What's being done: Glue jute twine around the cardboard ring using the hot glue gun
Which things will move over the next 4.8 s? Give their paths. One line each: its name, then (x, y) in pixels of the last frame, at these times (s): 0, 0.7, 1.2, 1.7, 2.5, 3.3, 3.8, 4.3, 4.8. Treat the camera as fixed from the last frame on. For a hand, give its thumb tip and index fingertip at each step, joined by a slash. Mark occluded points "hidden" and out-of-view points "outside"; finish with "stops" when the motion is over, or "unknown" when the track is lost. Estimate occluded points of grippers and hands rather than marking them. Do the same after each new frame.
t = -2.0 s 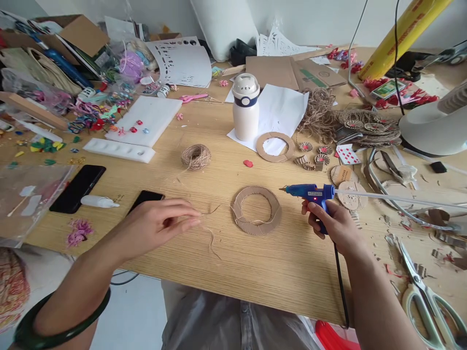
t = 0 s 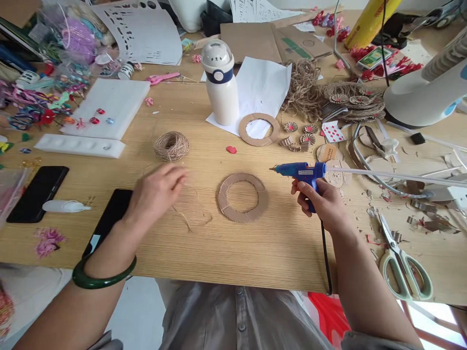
blue hot glue gun: (305, 174) (311, 180) (305, 185) (300, 190) (301, 192) (301, 195) stops
jute twine strand: (190, 206) (185, 175) stops
left hand: (184, 177)/(192, 173) (265, 212)/(263, 185) (257, 206)/(252, 202) (254, 198)/(251, 202) (257, 202)/(252, 203) stops
right hand: (296, 181)/(296, 188) (304, 187)/(303, 198) (297, 193)/(298, 206) (294, 198)/(297, 210) (293, 202)/(297, 213) (294, 205)/(302, 219) stops

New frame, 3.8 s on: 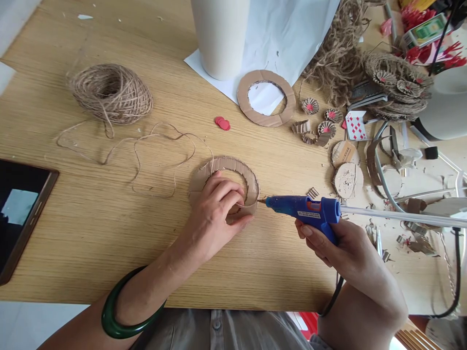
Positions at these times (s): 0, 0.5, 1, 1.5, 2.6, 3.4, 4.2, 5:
left hand: (248, 210)/(245, 209) (249, 209)/(244, 209) (248, 209)/(244, 209) (249, 210)/(243, 208) (247, 210)/(248, 208) (248, 210)/(250, 209) (247, 209)/(250, 210) (233, 224)/(244, 220)

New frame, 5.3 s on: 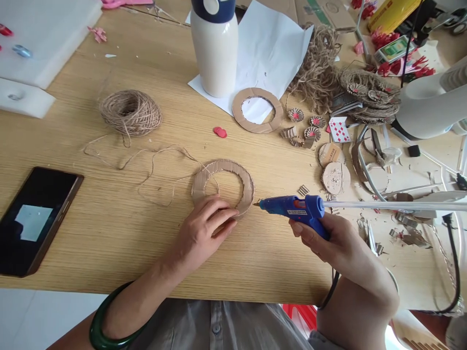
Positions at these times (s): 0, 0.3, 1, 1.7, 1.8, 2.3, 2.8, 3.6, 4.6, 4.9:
blue hot glue gun: (298, 209) (294, 209) (291, 212) (290, 215) (292, 211) (292, 210) (290, 213) (289, 214) (300, 204) (297, 204)
right hand: (292, 222)/(302, 235) (289, 222)/(297, 234) (288, 226)/(301, 239) (286, 227)/(300, 240) (286, 226)/(300, 239) (286, 225)/(300, 238) (284, 228)/(299, 240) (284, 227)/(297, 239) (290, 219)/(300, 232) (289, 219)/(299, 232)

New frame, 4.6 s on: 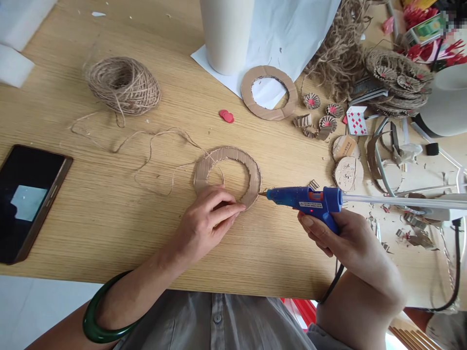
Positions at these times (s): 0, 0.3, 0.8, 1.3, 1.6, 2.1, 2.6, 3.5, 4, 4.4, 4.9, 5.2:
blue hot glue gun: (312, 200) (309, 201) (311, 200) (308, 202) (312, 202) (310, 206) (307, 207) (304, 209) (307, 209) (305, 209) (308, 206) (323, 186)
left hand: (236, 210)/(247, 208) (237, 210)/(247, 208) (240, 212)/(246, 211) (239, 212)/(244, 212) stops
right hand: (301, 217)/(309, 230) (300, 217)/(307, 230) (301, 216)/(309, 229) (298, 218)/(311, 234) (302, 218)/(310, 233) (298, 222)/(308, 235) (300, 223)/(308, 236) (297, 225)/(311, 239) (298, 225)/(315, 240) (297, 226)/(311, 240) (301, 220)/(313, 234) (318, 200)/(307, 204)

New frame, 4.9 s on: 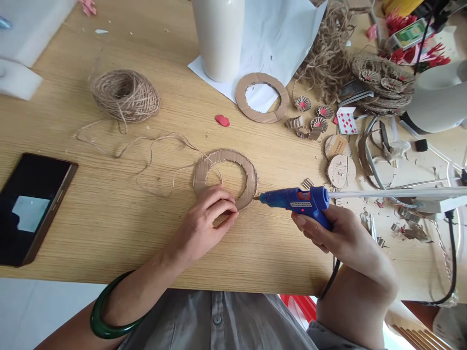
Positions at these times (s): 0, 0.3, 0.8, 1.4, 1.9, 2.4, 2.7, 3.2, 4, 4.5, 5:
blue hot glue gun: (301, 201) (314, 181) (317, 166) (317, 158) (301, 162) (300, 164) (307, 165) (301, 170) (306, 179) (301, 179) (301, 178)
cardboard ring: (225, 181) (225, 183) (227, 185) (237, 174) (222, 170) (224, 169) (224, 170) (220, 168) stops
left hand: (235, 209)/(237, 214) (235, 210)/(239, 211) (220, 210)/(239, 187) (248, 198)/(247, 191) (244, 192)/(239, 185) (242, 189)/(239, 190) (245, 194)/(242, 190) (242, 187)/(236, 191) (235, 184)/(235, 191) stops
right hand: (294, 215)/(307, 229) (309, 194)/(300, 199) (313, 176)/(301, 180) (307, 167)/(296, 174) (292, 171)/(283, 178) (293, 173)/(283, 183) (298, 174)/(286, 185) (293, 178)/(288, 196) (298, 187)/(295, 203) (293, 188)/(292, 204) (292, 189)/(291, 203)

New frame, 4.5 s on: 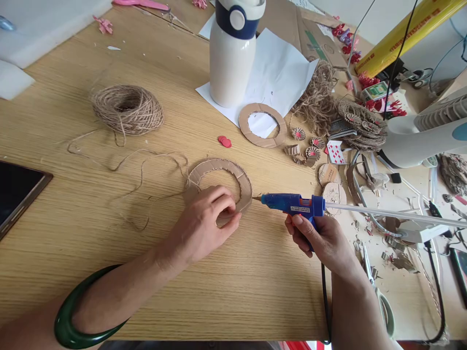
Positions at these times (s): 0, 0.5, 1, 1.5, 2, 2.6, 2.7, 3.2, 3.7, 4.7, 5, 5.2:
right hand: (293, 215)/(291, 230) (293, 216)/(289, 229) (292, 215)/(291, 230) (290, 214)/(291, 231) (288, 219)/(292, 237) (290, 216)/(294, 233) (288, 217)/(293, 234) (286, 223)/(297, 240) (286, 221)/(298, 240) (287, 220)/(297, 238) (286, 222)/(296, 239) (286, 224)/(296, 241)

